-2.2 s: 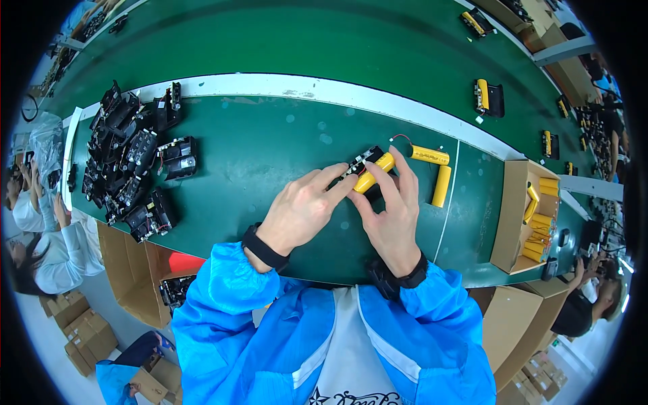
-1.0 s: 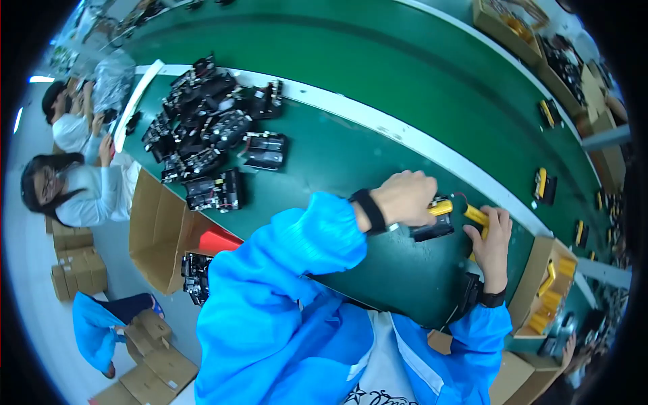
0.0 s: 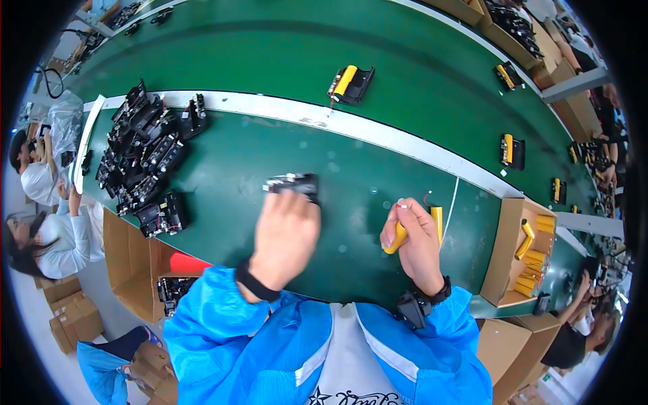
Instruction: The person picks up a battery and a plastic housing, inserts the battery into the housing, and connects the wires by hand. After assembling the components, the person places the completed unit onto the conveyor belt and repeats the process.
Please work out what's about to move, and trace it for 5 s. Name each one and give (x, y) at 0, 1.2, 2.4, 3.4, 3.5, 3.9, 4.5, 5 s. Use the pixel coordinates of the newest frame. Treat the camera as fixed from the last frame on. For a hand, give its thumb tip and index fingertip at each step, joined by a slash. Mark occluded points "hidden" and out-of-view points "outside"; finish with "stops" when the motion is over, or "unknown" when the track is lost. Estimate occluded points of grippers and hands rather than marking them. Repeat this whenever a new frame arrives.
black plastic housing: (294, 188) (352, 199) (350, 197) (362, 194) (363, 188) (360, 177) (345, 183) (345, 182)
yellow cylindrical battery: (397, 237) (367, 249) (362, 246) (394, 194) (391, 191) (374, 186) (358, 191) (355, 192)
left hand: (308, 218)/(306, 217) (355, 224)/(356, 218) (337, 213)/(337, 183) (360, 203)/(342, 184) (360, 199)/(340, 182) (355, 200)/(341, 184) (330, 213)/(339, 200) (328, 210)/(336, 196)
right hand: (401, 206)/(389, 213) (364, 225)/(359, 222) (344, 202)/(342, 199) (390, 206)/(391, 190) (383, 207)/(386, 190) (361, 207)/(364, 185) (347, 210)/(347, 189) (346, 211)/(345, 193)

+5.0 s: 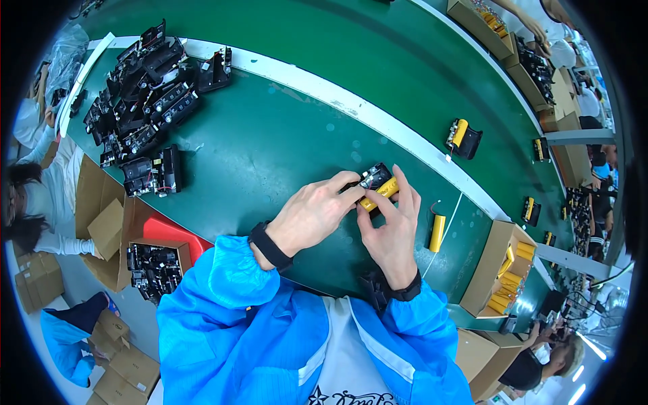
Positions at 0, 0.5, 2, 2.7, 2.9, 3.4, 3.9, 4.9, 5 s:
black plastic housing: (374, 181) (368, 178) (364, 184) (399, 88) stops
yellow cylindrical battery: (380, 193) (377, 192) (363, 168) (391, 81) stops
black plastic housing: (215, 71) (215, 71) (215, 71) (215, 71) (215, 71) (215, 71) (215, 71) (355, 177) (355, 177)
yellow cylindrical battery: (437, 233) (437, 233) (437, 233) (431, 230) (416, 230) (386, 252) (366, 243) (353, 218) (353, 218)
left hand: (349, 205)/(360, 193) (346, 207)/(359, 195) (355, 186)/(343, 169) (224, 63)/(211, 53) (235, 73)/(219, 54) (361, 168)/(355, 144) (359, 201)/(370, 191) (337, 190)/(342, 162) (337, 190)/(342, 163)
right hand: (364, 209)/(369, 192) (363, 209)/(373, 185) (412, 209)/(440, 193) (443, 216)/(436, 205) (428, 207)/(417, 209) (394, 225)/(377, 238) (371, 219)/(365, 218) (354, 178)/(354, 177) (354, 178)/(354, 178)

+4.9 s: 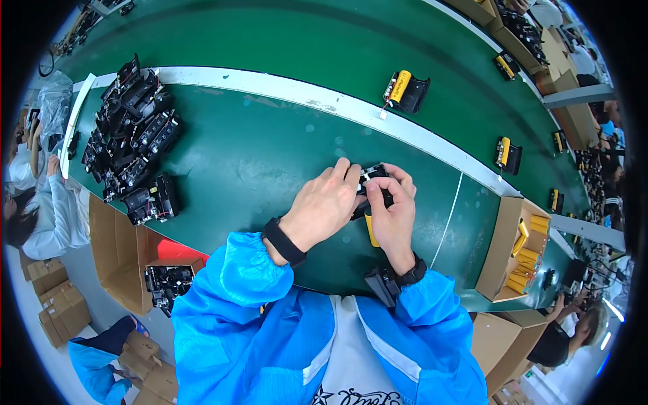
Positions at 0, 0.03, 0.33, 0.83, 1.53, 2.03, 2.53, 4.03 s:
black plastic housing: (370, 182) (370, 182) (374, 183) (374, 179) (380, 184) (384, 178) (377, 167) (360, 172)
yellow cylindrical battery: (373, 230) (373, 230) (373, 230) (373, 230) (387, 220) (412, 184) (392, 179) (361, 174)
left hand: (352, 199)/(355, 169) (353, 199)/(355, 169) (359, 200)/(356, 169) (360, 195)/(354, 179) (367, 197)/(353, 179) (373, 193)/(359, 179) (358, 193)/(353, 173) (341, 191)/(352, 155)
right hand: (369, 185)/(369, 184) (369, 185)/(369, 184) (371, 186)/(372, 184) (372, 183)/(370, 183) (385, 229)/(385, 214) (397, 195)/(405, 176) (371, 191)/(371, 177) (348, 188)/(371, 156)

